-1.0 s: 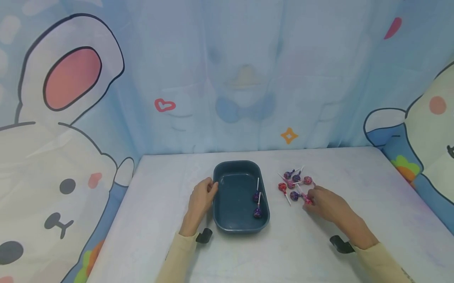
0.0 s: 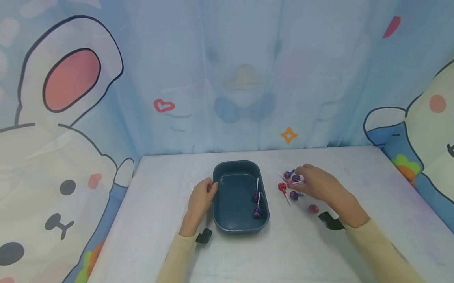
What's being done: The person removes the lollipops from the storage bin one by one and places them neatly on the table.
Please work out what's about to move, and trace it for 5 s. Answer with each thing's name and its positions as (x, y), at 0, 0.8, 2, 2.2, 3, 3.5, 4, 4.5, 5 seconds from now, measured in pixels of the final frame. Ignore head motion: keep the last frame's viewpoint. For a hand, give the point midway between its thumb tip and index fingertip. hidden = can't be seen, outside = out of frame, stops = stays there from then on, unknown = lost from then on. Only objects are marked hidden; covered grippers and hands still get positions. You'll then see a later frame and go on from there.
purple lollipop: (258, 211) (258, 211) hidden hidden hidden hidden hidden hidden (274, 192)
right hand: (303, 181) (274, 183) (260, 207) (261, 209) (260, 208) (253, 205) (257, 198) (268, 192) (284, 194)

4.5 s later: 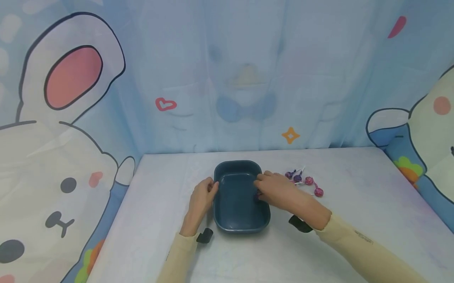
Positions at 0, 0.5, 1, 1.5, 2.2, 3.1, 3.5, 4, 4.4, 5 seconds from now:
purple lollipop: hidden (276, 192) (301, 192) (307, 197) (306, 199) (305, 203) stops
right hand: (270, 192) (286, 195) (306, 194) (313, 199) (311, 200) (291, 183) (279, 182) (262, 192) stops

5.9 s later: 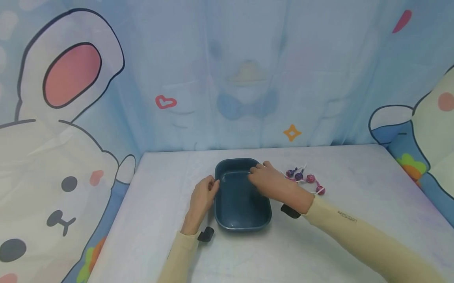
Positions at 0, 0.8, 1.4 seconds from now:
purple lollipop: hidden (280, 178) (297, 181)
right hand: (266, 184) (292, 179) (306, 184)

